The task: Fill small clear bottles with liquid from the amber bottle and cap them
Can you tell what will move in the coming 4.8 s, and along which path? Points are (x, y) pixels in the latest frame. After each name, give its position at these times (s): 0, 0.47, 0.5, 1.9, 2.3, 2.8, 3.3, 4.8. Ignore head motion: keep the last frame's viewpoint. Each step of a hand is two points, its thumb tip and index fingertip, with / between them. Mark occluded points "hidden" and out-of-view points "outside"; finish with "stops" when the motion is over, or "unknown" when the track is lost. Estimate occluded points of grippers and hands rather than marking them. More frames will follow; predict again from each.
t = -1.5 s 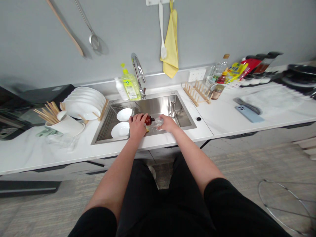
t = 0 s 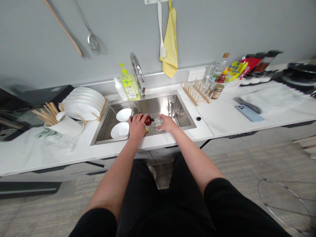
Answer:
amber bottle: (146, 120) (146, 120) (146, 120) (146, 120) (146, 120) (146, 120) (146, 120) (133, 125)
left hand: (143, 124)/(147, 115) (143, 124)/(147, 115) (143, 124)/(147, 114) (143, 123)/(147, 115) (143, 123)/(147, 115) (143, 123)/(147, 115) (144, 123)/(148, 114) (142, 129)/(130, 120)

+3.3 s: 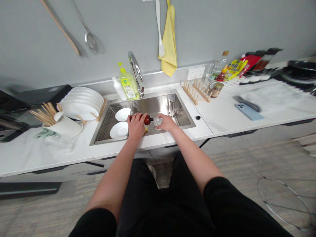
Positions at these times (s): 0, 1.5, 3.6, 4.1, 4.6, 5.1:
amber bottle: (145, 119) (132, 125) (126, 139) stops
small clear square bottle: (158, 122) (158, 119) (214, 119) (199, 135) (176, 155) (176, 165)
white spray cap: (70, 145) (70, 145) (70, 145) (70, 145) (68, 147) (95, 160)
left hand: (143, 123)/(147, 114) (141, 129)/(129, 119) (132, 144)/(124, 132) (99, 150)/(95, 144) (72, 150)/(59, 155) (85, 168)/(88, 163)
right hand: (157, 129)/(156, 118) (155, 124)/(159, 114) (207, 119)/(219, 114) (194, 141)/(202, 128) (172, 164)/(179, 146) (170, 177)/(178, 154)

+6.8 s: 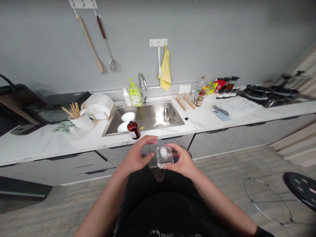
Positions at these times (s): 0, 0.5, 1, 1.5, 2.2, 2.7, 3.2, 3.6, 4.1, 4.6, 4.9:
small clear square bottle: (164, 157) (165, 157) (162, 159) (163, 161) (105, 140) (96, 128) stops
white spray cap: (163, 152) (164, 152) (160, 154) (161, 154) (101, 136) (95, 124) stops
small clear square bottle: (74, 134) (74, 134) (74, 134) (74, 134) (74, 134) (74, 134) (71, 134) (86, 145) (151, 155) (159, 163) (155, 163)
white spray cap: hidden hidden hidden hidden hidden hidden hidden (84, 148) (151, 151) (157, 155) (151, 158)
left hand: (158, 154)/(161, 139) (163, 158)/(161, 139) (165, 160)/(161, 146) (161, 161)/(160, 143) (108, 143)/(98, 138) (101, 129)/(91, 127) (82, 132)/(67, 133) (94, 142)/(79, 143) (152, 163)/(147, 149) (157, 159)/(158, 147) (160, 161)/(153, 146)
right hand: (162, 167)/(164, 147) (162, 167)/(165, 147) (159, 170)/(162, 149) (162, 170)/(162, 150) (162, 144)/(162, 139) (167, 124)/(168, 124) (165, 124)/(166, 126) (165, 125)/(165, 127) (153, 163)/(151, 146) (159, 170)/(157, 151) (152, 173)/(153, 153)

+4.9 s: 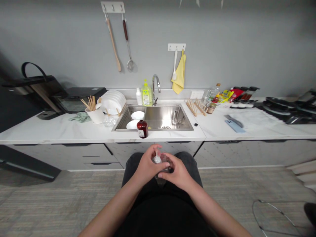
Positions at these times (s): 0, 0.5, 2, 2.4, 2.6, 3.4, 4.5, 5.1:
small clear square bottle: (162, 165) (165, 165) (166, 163) (166, 162) (167, 161) (167, 153) (167, 150) (169, 151)
white spray cap: (157, 159) (162, 158) (152, 148) (153, 148) (153, 151) (128, 143) (98, 131) (102, 130)
left hand: (167, 164)/(161, 148) (165, 165)/(161, 144) (156, 152)/(151, 138) (156, 152)/(154, 142) (157, 154)/(156, 146) (124, 144)/(121, 143) (101, 129)/(97, 129) (144, 134)/(133, 122)
right hand: (158, 175)/(160, 155) (160, 175)/(163, 154) (161, 171)/(164, 152) (162, 170)/(165, 151) (162, 169)/(165, 151) (166, 159)/(170, 145) (166, 157)/(168, 146) (168, 157)/(170, 146)

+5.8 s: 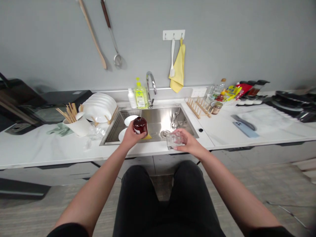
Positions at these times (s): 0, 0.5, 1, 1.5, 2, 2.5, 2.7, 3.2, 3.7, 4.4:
amber bottle: (140, 126) (150, 113) (151, 116) stops
small clear square bottle: (174, 140) (162, 116) stops
left hand: (146, 133)/(141, 122) (153, 119)/(151, 110) (153, 121)/(151, 112) (153, 122)/(152, 111) (151, 121)/(151, 111) (151, 120)/(152, 112) (150, 120)/(152, 111) stops
right hand: (173, 149)/(174, 135) (161, 120)/(161, 114) (161, 122)/(161, 116) (160, 121)/(161, 114) (160, 122)/(160, 116) stops

